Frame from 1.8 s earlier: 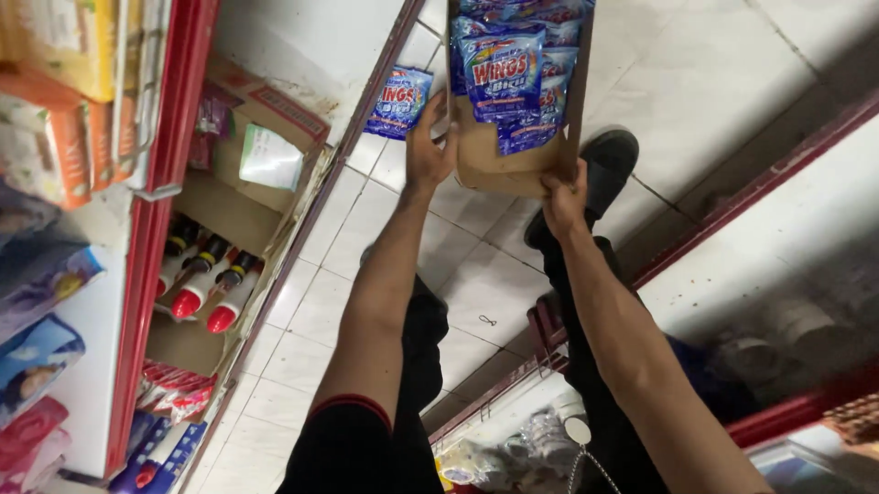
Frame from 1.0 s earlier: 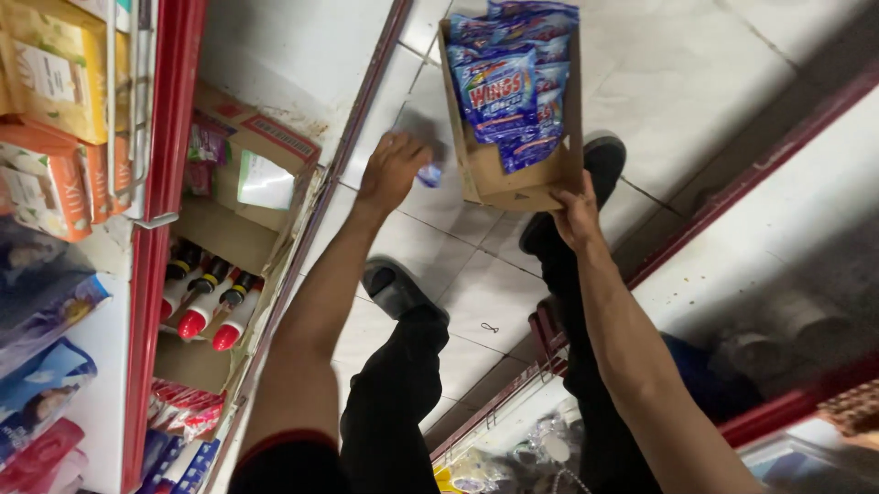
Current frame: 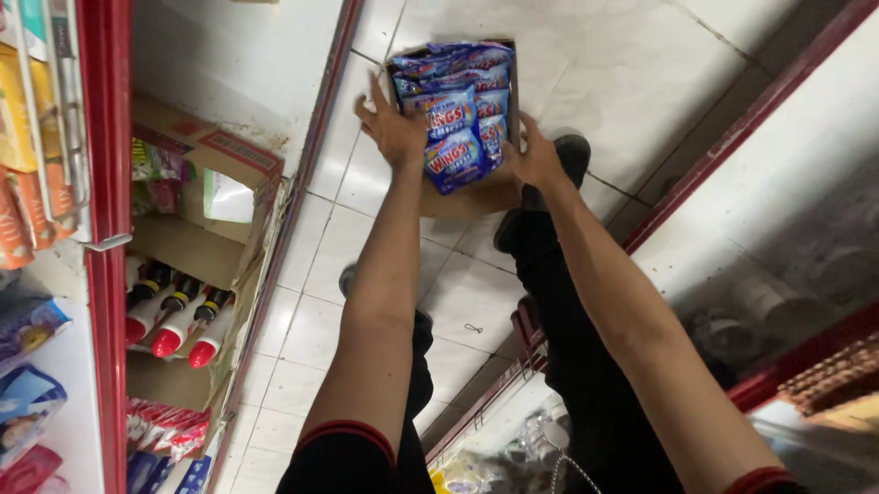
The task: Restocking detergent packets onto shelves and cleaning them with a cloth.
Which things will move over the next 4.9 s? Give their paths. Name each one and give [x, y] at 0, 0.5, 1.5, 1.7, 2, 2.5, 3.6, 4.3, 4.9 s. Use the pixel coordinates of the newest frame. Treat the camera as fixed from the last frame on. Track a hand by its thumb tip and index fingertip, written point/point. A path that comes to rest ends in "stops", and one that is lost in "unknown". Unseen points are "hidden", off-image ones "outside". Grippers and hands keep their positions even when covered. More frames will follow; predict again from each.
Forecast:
open cardboard box of detergent packets: [455, 126] [474, 216] [400, 417] [385, 434] [420, 464] outside outside outside outside
blue Wings detergent packet: [455, 161] [477, 244] [444, 380] [424, 374] [446, 396] outside outside outside outside
blue Wings detergent packet: [442, 115] [458, 199] [407, 417] [402, 428] [446, 456] outside outside outside outside
left hand: [414, 113]/[394, 99] [416, 218]/[403, 197] outside/[420, 484] outside outside outside outside outside outside
right hand: [506, 148]/[522, 123] [528, 223]/[522, 188] [365, 331]/[354, 324] [329, 345]/[324, 330] [348, 410]/[343, 393] outside outside outside outside

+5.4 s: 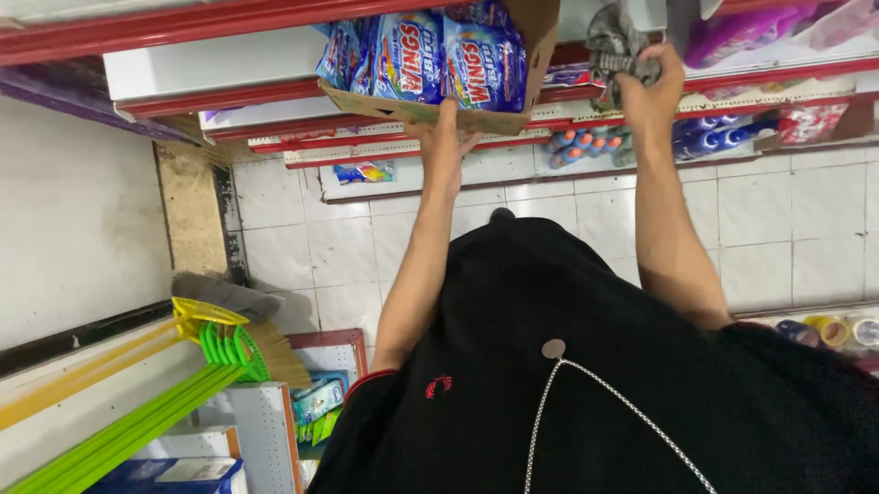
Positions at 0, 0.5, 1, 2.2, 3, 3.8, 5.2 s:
open cardboard box of detergent packets: [439, 69] [509, 21] [550, 34] stops
blue Wings detergent packet: [483, 66] [543, 7] hidden [480, 129] [377, 229] [381, 224] [478, 189]
blue Wings detergent packet: [408, 56] [471, 17] hidden hidden hidden hidden hidden
grey checked cloth: [618, 49] [623, 77] [627, 80] [522, 142] [341, 167] [318, 177] [466, 186]
left hand: [455, 105]/[427, 113] [522, 58]/[502, 85] outside/[503, 9] [473, 141]/[471, 122] [351, 222]/[376, 197] [336, 207]/[373, 185] [451, 200]/[477, 173]
right hand: [623, 80]/[638, 67] [622, 104]/[623, 73] [626, 100]/[630, 81] [522, 140]/[517, 120] [364, 193]/[352, 164] [353, 199]/[327, 162] [493, 191]/[459, 163]

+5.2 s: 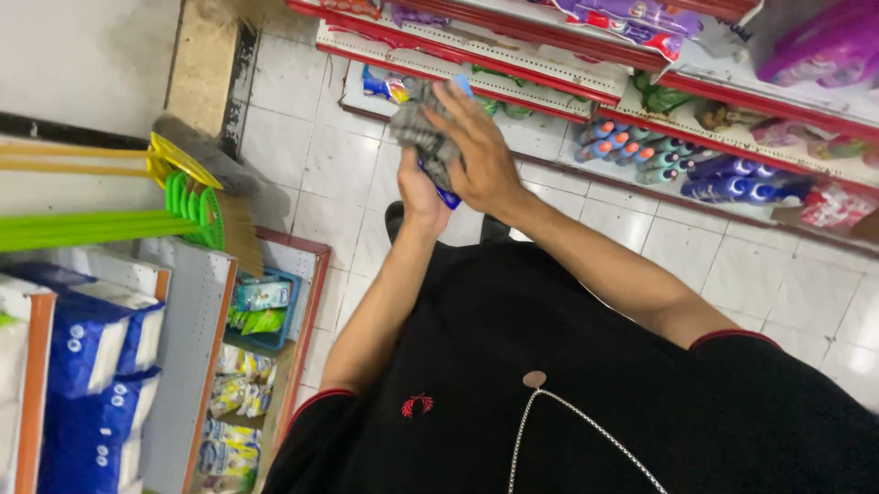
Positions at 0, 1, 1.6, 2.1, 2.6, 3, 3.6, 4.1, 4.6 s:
blue Wings detergent packet: [442, 144] [414, 142] [394, 126] [365, 125] [405, 97] [408, 128] [449, 144] [538, 67] [438, 67]
grey checked cloth: [423, 126] [417, 137] [416, 176] [478, 148] [396, 120] [391, 148] [457, 98] [544, 89] [499, 173]
left hand: [410, 142]/[448, 128] [373, 126]/[415, 110] [344, 122]/[376, 102] [332, 101]/[363, 81] [392, 115]/[430, 116] [382, 133]/[418, 122] [422, 129]/[446, 119] [527, 64]/[554, 70] [396, 51]/[430, 56]
right hand: [454, 151]/[428, 103] [452, 153]/[409, 130] [421, 170]/[416, 158] [477, 146]/[476, 129] [398, 143]/[379, 96] [401, 166]/[378, 137] [460, 120]/[456, 84] [550, 105]/[560, 54] [498, 163]/[499, 150]

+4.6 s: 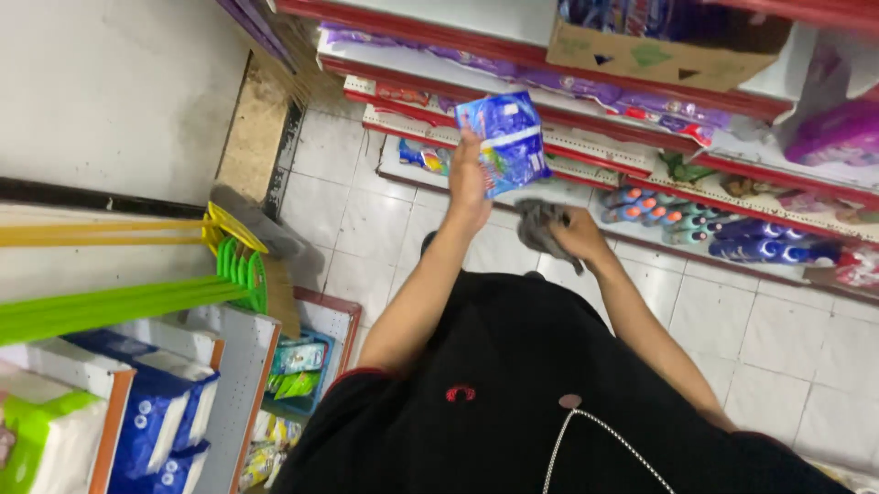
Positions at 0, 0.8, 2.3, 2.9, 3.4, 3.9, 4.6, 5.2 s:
blue Wings detergent packet: [503, 143] [386, 2] hidden hidden hidden hidden hidden hidden
blue Wings detergent packet: hidden hidden [594, 28] [576, 162] [478, 191] [489, 243] [516, 244] [562, 151]
grey checked cloth: [547, 231] [467, 265] [628, 253] [621, 194] [512, 192] [493, 192] [515, 186] [564, 157]
left hand: [465, 130]/[495, 133] [413, 7]/outside [589, 0]/outside [535, 156]/[553, 127] [466, 188]/[467, 158] [479, 216]/[482, 196] [479, 215]/[516, 210] [523, 144]/[551, 125]
right hand: [545, 222]/[546, 210] [468, 266]/[469, 262] [633, 238]/[624, 238] [608, 168]/[591, 150] [532, 199]/[514, 160] [488, 195]/[489, 175] [517, 198]/[517, 162] [561, 180]/[547, 144]

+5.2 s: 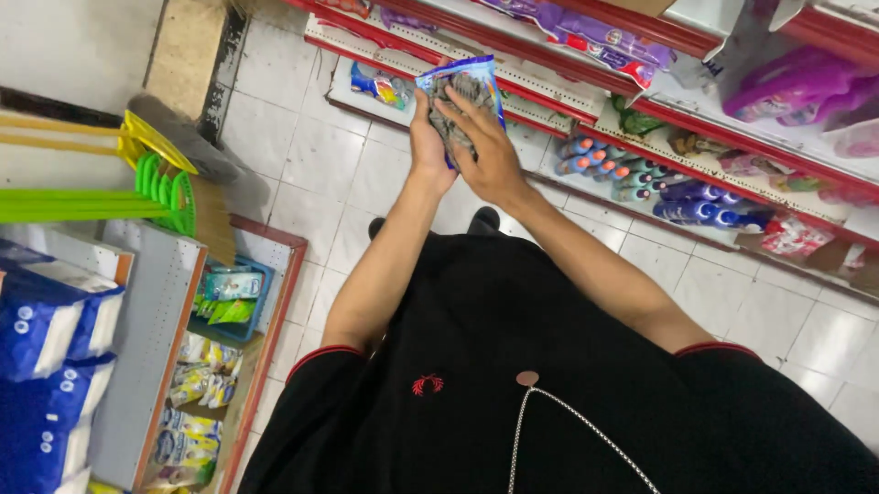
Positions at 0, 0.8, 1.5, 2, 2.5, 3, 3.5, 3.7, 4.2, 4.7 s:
blue Wings detergent packet: [464, 107] [430, 133] [422, 125] [370, 161] [338, 108] [323, 90] [455, 99] [495, 109] [549, 112] [410, 54]
grey checked cloth: [460, 113] [478, 158] [443, 132] [383, 130] [353, 128] [354, 128] [469, 65] [515, 49] [586, 128] [556, 156]
left hand: [424, 96]/[454, 79] [376, 123]/[423, 111] [405, 118]/[426, 109] [345, 137]/[376, 127] [331, 122]/[365, 117] [313, 129]/[344, 78] [446, 158]/[478, 105] [497, 166]/[534, 120] [547, 112]/[530, 52] [404, 78]/[392, 58]
right hand: [460, 137]/[441, 97] [463, 159]/[453, 137] [465, 118]/[455, 86] [383, 115]/[383, 101] [360, 124]/[354, 85] [364, 122]/[359, 81] [490, 68]/[457, 52] [556, 53]/[508, 42] [573, 111]/[560, 113] [555, 127]/[564, 133]

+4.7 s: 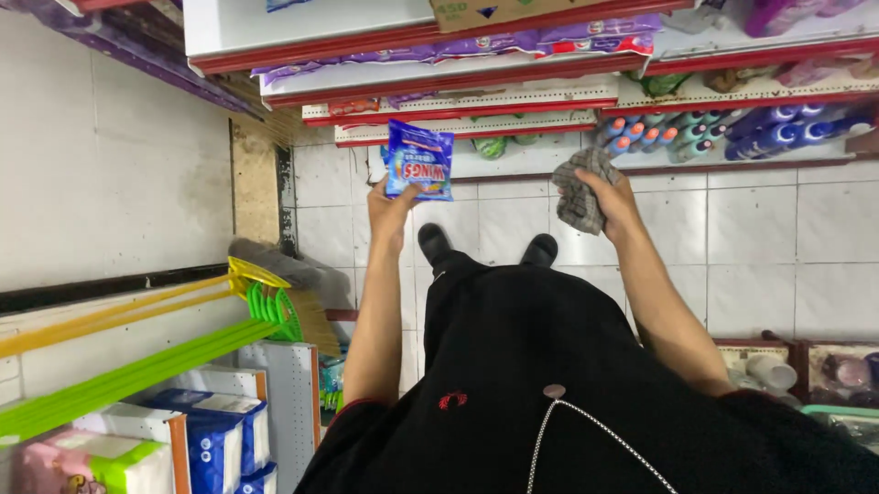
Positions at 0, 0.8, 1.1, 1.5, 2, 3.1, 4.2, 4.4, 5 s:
blue Wings detergent packet: hidden hidden hidden hidden hidden outside [420, 209] [411, 215] [412, 220]
grey checked cloth: [582, 189] [465, 229] [463, 226] [497, 198] [634, 162] [642, 161] [488, 206] [472, 219] [498, 214]
left hand: [421, 183]/[406, 170] [345, 83]/[348, 68] [446, 35]/[459, 20] outside outside outside/[508, 2] [382, 203]/[386, 195] [366, 214]/[376, 210] [359, 226]/[397, 181]
right hand: [570, 167]/[582, 164] [452, 218]/[459, 212] [448, 213]/[463, 210] [482, 188]/[492, 182] [612, 150]/[617, 144] [631, 157]/[628, 133] [460, 199]/[464, 192] [454, 198]/[466, 197] [494, 190]/[500, 175]

